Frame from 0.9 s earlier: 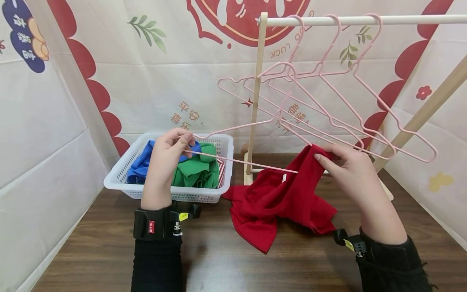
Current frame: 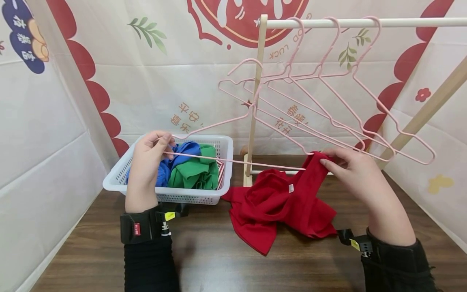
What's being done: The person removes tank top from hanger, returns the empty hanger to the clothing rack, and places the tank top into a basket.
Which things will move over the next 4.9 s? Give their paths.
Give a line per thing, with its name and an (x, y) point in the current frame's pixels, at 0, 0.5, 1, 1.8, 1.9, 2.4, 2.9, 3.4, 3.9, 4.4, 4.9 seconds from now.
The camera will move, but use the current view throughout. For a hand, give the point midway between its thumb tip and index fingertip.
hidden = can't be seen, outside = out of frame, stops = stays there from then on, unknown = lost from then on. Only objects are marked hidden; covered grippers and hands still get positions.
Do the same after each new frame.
pink hanger: (248, 134) (241, 130) (234, 127) (240, 132) (241, 133) (254, 139) (256, 138) (257, 136) (262, 132) (282, 129) (318, 118)
left hand: (179, 136) (172, 136) (167, 136) (170, 137) (171, 137) (183, 137) (182, 134) (178, 130) (178, 129) (196, 130) (216, 137)
right hand: (328, 159) (333, 158) (334, 158) (330, 168) (330, 169) (327, 170) (328, 169) (325, 167) (336, 161) (357, 158) (392, 160)

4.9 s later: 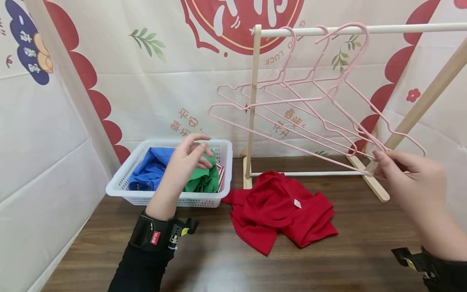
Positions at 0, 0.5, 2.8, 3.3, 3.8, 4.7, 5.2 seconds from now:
pink hanger: (312, 120) (355, 107) hidden hidden (399, 103) (372, 103) (365, 105)
left hand: (216, 140) (242, 153) (279, 185) (279, 185) (281, 184) (287, 177) (286, 178)
right hand: (383, 157) (416, 150) unknown

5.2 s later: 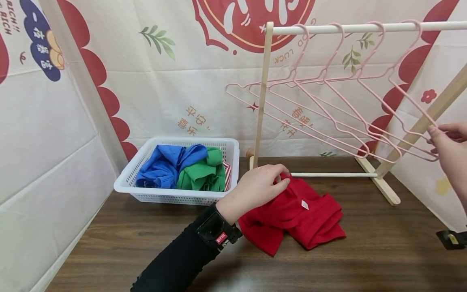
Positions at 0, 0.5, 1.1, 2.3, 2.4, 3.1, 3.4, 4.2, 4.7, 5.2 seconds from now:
red tank top: (290, 210) (290, 210) (290, 210) (290, 210) (290, 210) (289, 209) (290, 209) (296, 207) (282, 195) (268, 200)
pink hanger: (378, 105) (378, 106) (382, 106) (387, 108) stops
left hand: (295, 180) (291, 182) (288, 177) (284, 185) (283, 188) (283, 209) (278, 213) (280, 205) (272, 174) (270, 171)
right hand: (440, 126) (438, 126) (447, 120) (334, 169) (327, 173) (311, 195) (310, 198) (315, 196) (323, 184) (318, 186)

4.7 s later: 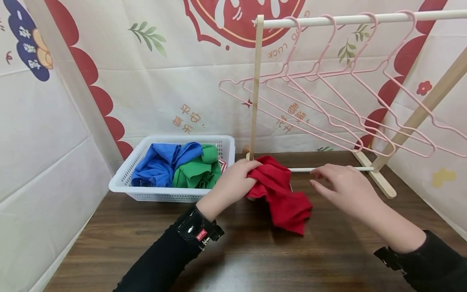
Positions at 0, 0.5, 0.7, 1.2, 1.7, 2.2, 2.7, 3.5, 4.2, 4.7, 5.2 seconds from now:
red tank top: (277, 192) (263, 197) (266, 199) (269, 202) (269, 203) (272, 202) (271, 181) (235, 151) (189, 144) (189, 151) hidden
left hand: (267, 171) (265, 168) (271, 175) (282, 200) (278, 209) (279, 208) (279, 191) (243, 161) (196, 148) (191, 151) unknown
right hand: (318, 180) (313, 182) (311, 183) (306, 188) (308, 190) (310, 184) (317, 169) (284, 155) (276, 158) (277, 158) unknown

